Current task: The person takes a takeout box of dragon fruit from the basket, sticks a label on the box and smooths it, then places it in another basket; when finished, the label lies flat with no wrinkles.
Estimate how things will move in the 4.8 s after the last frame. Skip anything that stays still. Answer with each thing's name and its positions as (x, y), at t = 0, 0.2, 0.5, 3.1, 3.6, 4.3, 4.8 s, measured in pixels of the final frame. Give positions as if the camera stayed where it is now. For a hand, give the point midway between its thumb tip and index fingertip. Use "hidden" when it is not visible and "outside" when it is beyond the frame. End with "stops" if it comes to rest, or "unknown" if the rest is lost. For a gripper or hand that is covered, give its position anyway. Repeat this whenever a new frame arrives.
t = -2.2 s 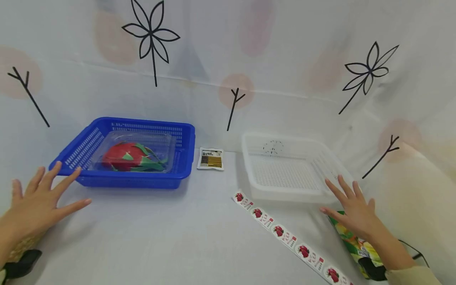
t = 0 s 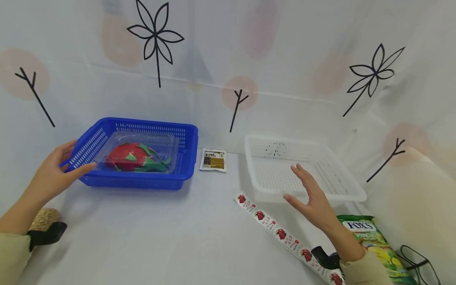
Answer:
clear plastic box with dragon fruit: (138, 154) (138, 154) (138, 154) hidden (147, 149) (146, 149) (143, 138)
left hand: (87, 152) (89, 147) (90, 142) unknown
right hand: (295, 182) (289, 182) (278, 184) (187, 175) stops

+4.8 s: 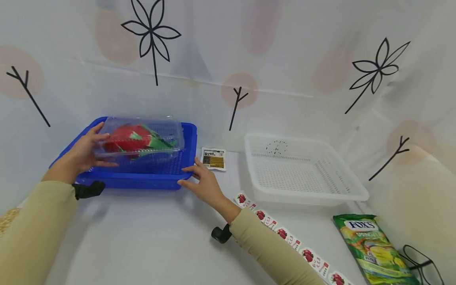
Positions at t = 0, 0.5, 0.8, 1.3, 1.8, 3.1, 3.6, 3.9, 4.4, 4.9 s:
clear plastic box with dragon fruit: (140, 138) (136, 130) (126, 142) (132, 175) (158, 216) (205, 237) (210, 238) stops
left hand: (112, 127) (100, 120) (87, 133) (87, 167) (113, 197) (174, 225) (178, 228) (178, 229) (179, 233) (177, 221)
right hand: (187, 176) (189, 175) (192, 175) (195, 174) (197, 171) (199, 168) (210, 164) (225, 169) (258, 188) (282, 203)

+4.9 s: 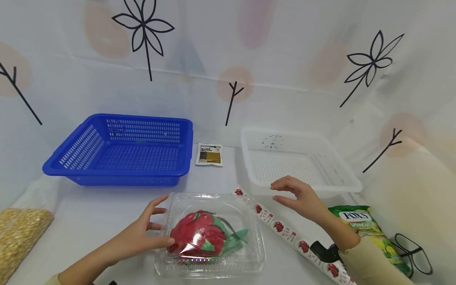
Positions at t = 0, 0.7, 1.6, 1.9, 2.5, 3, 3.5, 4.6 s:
strip of dragon fruit labels: (288, 234) (288, 234) (288, 234) (292, 237) (291, 241) (307, 236) (300, 228) (276, 228)
single dragon fruit label sticker: (243, 196) (243, 196) (243, 196) (245, 196) (253, 198) (275, 208) (256, 175) (235, 165)
left hand: (176, 217) (178, 214) (179, 215) (178, 215) (179, 215) (179, 215) (192, 200) (227, 155)
right hand: (279, 196) (279, 214) (278, 221) (278, 223) (281, 224) (286, 213) (283, 196) (260, 191)

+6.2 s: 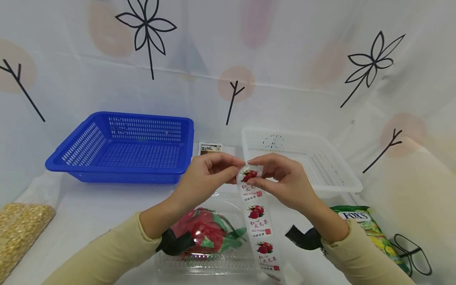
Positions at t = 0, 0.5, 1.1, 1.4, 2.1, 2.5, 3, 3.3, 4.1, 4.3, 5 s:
strip of dragon fruit labels: (261, 230) (261, 226) (270, 229) (259, 224) (266, 225) (265, 226) (262, 226) (262, 222) (251, 209) (239, 203) (108, 230)
single dragon fruit label sticker: (251, 182) (252, 182) (248, 178) (246, 179) (247, 184) (249, 183) (245, 179) (248, 177) (263, 183) (264, 182) (233, 198)
left hand: (248, 167) (251, 170) (254, 173) (253, 177) (253, 178) (249, 174) (246, 174) (242, 167) (223, 145) (204, 134) (99, 146)
right hand: (257, 174) (260, 172) (255, 184) (253, 188) (256, 190) (263, 186) (256, 188) (263, 186) (283, 188) (284, 189) (252, 194)

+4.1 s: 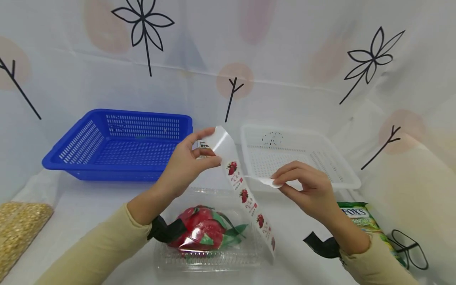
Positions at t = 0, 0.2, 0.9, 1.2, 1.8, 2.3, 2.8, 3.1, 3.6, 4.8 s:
strip of dragon fruit labels: (252, 207) (239, 202) (107, 230) (109, 230) (112, 230) (112, 220) stops
single dragon fruit label sticker: (263, 181) (263, 180) (232, 197) (224, 195) (221, 187) (222, 194) (218, 208) (215, 214) stops
left hand: (222, 143) (203, 132) (97, 144) (101, 165) (97, 189) (146, 195) (188, 231) (190, 235) (192, 237) (195, 239)
right hand: (283, 186) (284, 187) (252, 192) (240, 192) (238, 191) (233, 182) (224, 195) (219, 200) (218, 203) (225, 197)

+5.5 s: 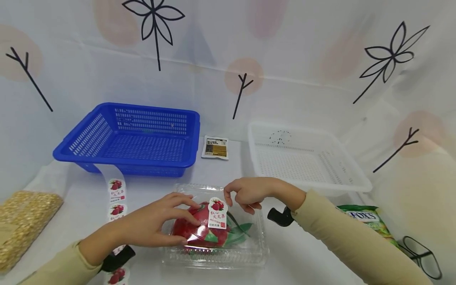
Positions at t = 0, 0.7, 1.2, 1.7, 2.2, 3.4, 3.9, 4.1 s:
left hand: (199, 236) (199, 236) (199, 237) (191, 218) (182, 206) stops
right hand: (242, 202) (233, 228) (249, 234) (270, 209) (273, 216) (338, 185) stops

